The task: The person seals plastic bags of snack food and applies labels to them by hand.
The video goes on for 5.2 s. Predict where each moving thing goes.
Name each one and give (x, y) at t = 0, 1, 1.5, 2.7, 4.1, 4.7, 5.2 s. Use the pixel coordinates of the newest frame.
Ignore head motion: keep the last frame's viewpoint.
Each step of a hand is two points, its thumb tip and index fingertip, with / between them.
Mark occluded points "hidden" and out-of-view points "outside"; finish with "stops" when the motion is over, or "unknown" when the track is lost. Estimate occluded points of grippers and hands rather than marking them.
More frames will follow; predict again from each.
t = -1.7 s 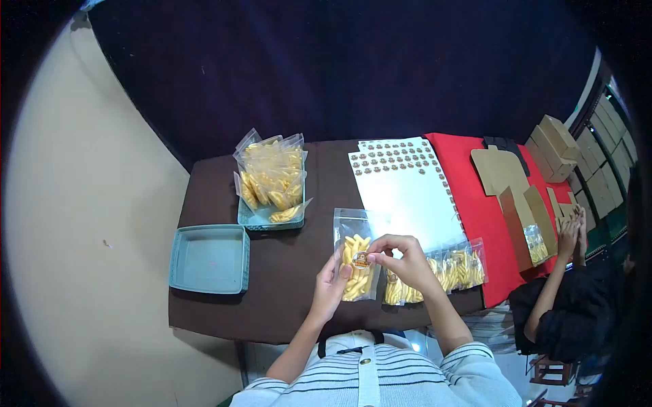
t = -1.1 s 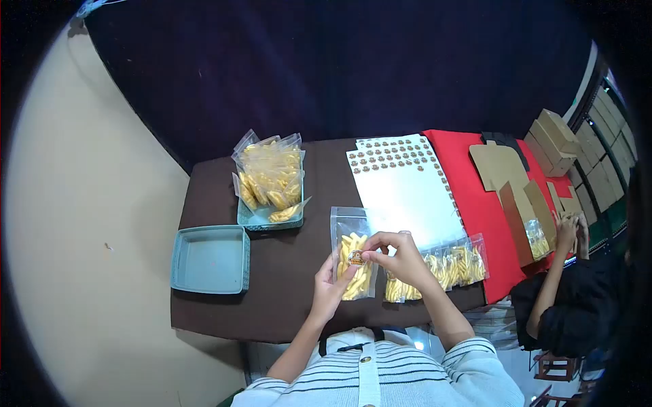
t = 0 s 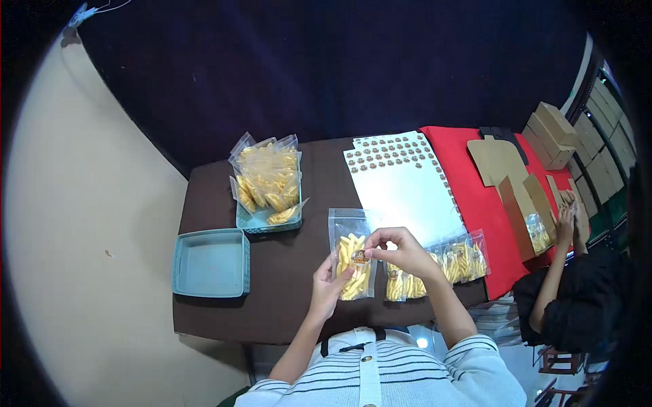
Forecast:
clear zip bag of yellow snack sticks: (351, 257) (350, 252) (356, 254) (362, 267) (339, 279) (339, 278) (355, 249)
round brown label sticker: (359, 256) (353, 259) (356, 260) (365, 272) (338, 285) (336, 283) hidden
left hand: (353, 268)/(343, 246) (350, 263)/(344, 249) (348, 257)/(345, 244) (340, 261)/(333, 243) (321, 260)/(319, 260) (320, 254)/(318, 255) (355, 266)/(353, 256)
right hand: (367, 255)/(367, 253) (353, 266)/(366, 251) (362, 257)/(366, 252) (371, 269)/(373, 258) (359, 272)/(364, 269) (363, 275)/(364, 272) (358, 267)/(357, 262)

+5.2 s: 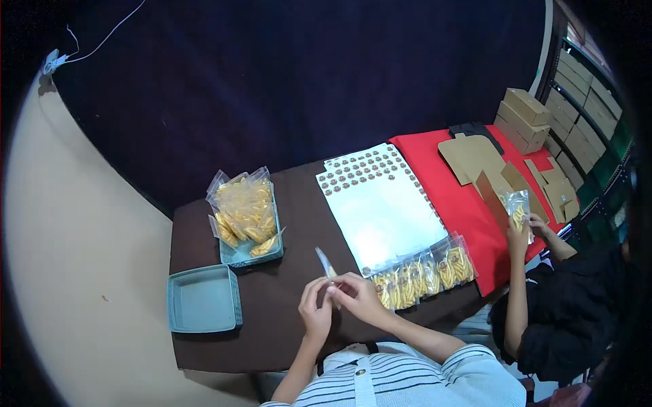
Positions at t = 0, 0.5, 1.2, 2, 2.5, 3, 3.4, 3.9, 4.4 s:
clear zip bag of yellow snack sticks: (328, 273) (332, 306) (314, 301) (327, 278) (328, 288) (367, 291) (376, 293) stops
left hand: (331, 289)/(327, 280) (323, 291)/(324, 291) (295, 285)/(295, 292) (341, 301)/(303, 272) (326, 299)/(321, 280) (368, 307)/(364, 298) (375, 308)/(365, 294) (378, 305)/(363, 291) (270, 254)/(258, 243)
right hand: (333, 290)/(332, 285) (328, 295)/(334, 289) (327, 302)/(335, 298) (341, 280)/(338, 283) (342, 306)/(346, 297) (368, 304)/(378, 293) (389, 300)/(395, 285) (391, 302)/(398, 289) (388, 284)/(394, 274)

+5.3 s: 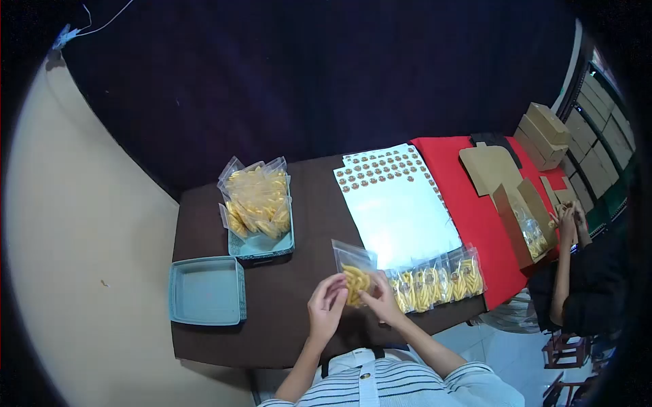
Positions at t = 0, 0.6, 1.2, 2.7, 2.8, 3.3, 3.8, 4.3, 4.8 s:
clear zip bag of yellow snack sticks: (354, 275) (330, 272) (312, 262) (321, 264) (322, 264) (322, 267) (325, 263) (349, 265) (355, 284)
round brown label sticker: (411, 179) (411, 179) (411, 179) (411, 182) (411, 181) (410, 180) (391, 173) (372, 264) (364, 289)
left hand: (346, 291)/(339, 275) (331, 283)/(333, 278) (314, 269)/(312, 274) (323, 271)/(321, 265) (324, 270)/(321, 264) (321, 275)/(316, 267) (326, 271)/(325, 268) (350, 273)/(349, 263) (350, 292)/(354, 280)
right hand: (359, 293)/(363, 272) (346, 280)/(342, 270) (411, 188)/(413, 185) (410, 180)/(415, 176) (412, 180)/(417, 176) (407, 185)/(412, 182) (395, 174)/(394, 175) (378, 264)/(377, 261) (375, 290)/(377, 285)

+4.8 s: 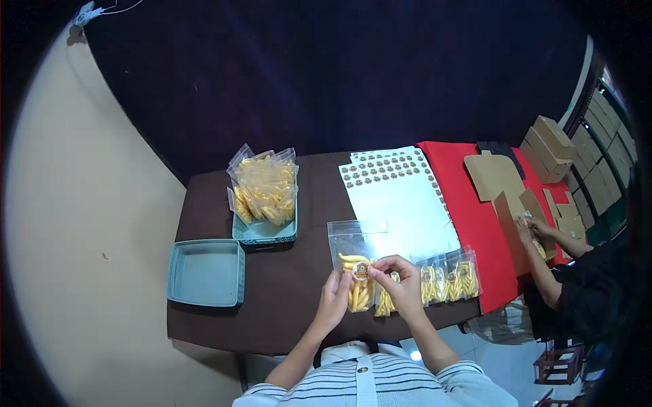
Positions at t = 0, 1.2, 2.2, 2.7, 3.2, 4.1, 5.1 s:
clear zip bag of yellow snack sticks: (354, 269) (348, 272) (352, 276) (349, 280) (349, 280) (360, 292) (324, 292)
round brown label sticker: (362, 271) (355, 273) (361, 279) (354, 286) (353, 286) hidden (323, 297)
left hand: (348, 274)/(353, 264) (345, 278)/(349, 270) (352, 282)/(351, 272) (349, 280)/(351, 279) (346, 281)/(351, 285) (349, 284)/(349, 279) (305, 269)/(305, 271)
right hand: (372, 273)/(375, 268) (389, 260)/(404, 243) (366, 269)/(369, 278) (358, 278)/(364, 281) (362, 276)/(363, 282) (368, 288)/(371, 273) (348, 286)/(354, 284)

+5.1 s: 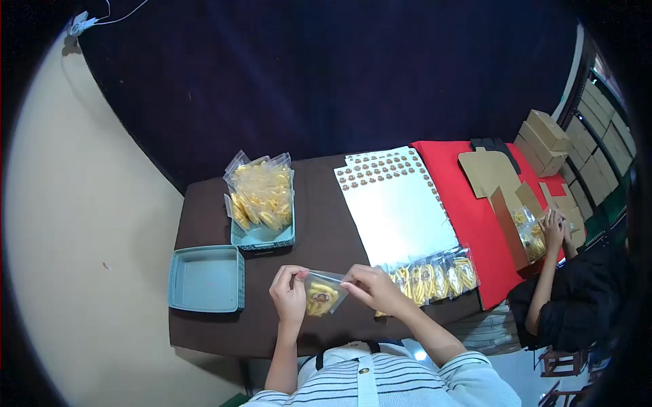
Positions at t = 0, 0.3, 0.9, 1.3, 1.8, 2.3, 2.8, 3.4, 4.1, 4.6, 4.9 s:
clear zip bag of yellow snack sticks: (322, 293) (330, 291) (350, 280) (341, 296) (325, 294) (322, 287) (350, 283) (336, 280) (366, 289) (378, 292) (376, 295)
round brown label sticker: (321, 297) (328, 295) hidden hidden hidden hidden hidden (342, 287) hidden hidden hidden
left hand: (303, 270)/(302, 273) (312, 269)/(309, 268) (334, 277)/(336, 272) (336, 284)/(333, 287) (310, 278)/(309, 283) (304, 270)/(304, 272) (337, 276)/(318, 258) (330, 287)/(328, 271) (367, 303)/(361, 292) (382, 304)/(372, 289) (366, 295)/(351, 283)
right hand: (345, 286)/(351, 283) (354, 282)/(355, 281) (354, 284)/(362, 261) (346, 293)/(350, 287) (339, 299)/(349, 295) (349, 301)/(354, 299) (367, 285)/(373, 290) (353, 297)/(356, 273) (369, 305)/(379, 294) (389, 300)/(397, 288) (388, 298)/(398, 286)

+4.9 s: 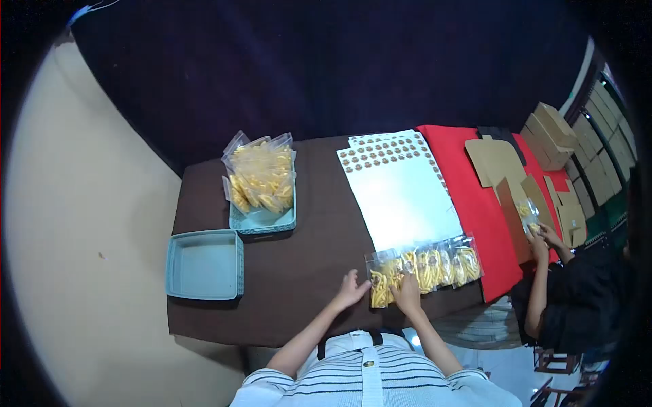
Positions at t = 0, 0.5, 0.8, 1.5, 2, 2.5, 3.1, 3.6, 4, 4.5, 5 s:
clear zip bag of yellow snack sticks: (275, 199) (275, 194) (278, 194) (336, 253) (305, 250) (293, 250) (294, 248) stops
left hand: (369, 283)/(354, 269) (284, 199)/(271, 191) (275, 190)/(273, 190) (325, 250)/(317, 232) (302, 252)/(306, 249) (288, 250)/(292, 248) (291, 248)/(294, 246) (292, 247)/(295, 245) stops
right hand: (392, 287)/(402, 274) (391, 275)/(398, 265) (394, 279)/(399, 272) (347, 277)/(343, 268) (345, 229)/(343, 230) (352, 175)/(352, 170) (351, 171)/(353, 169) stops

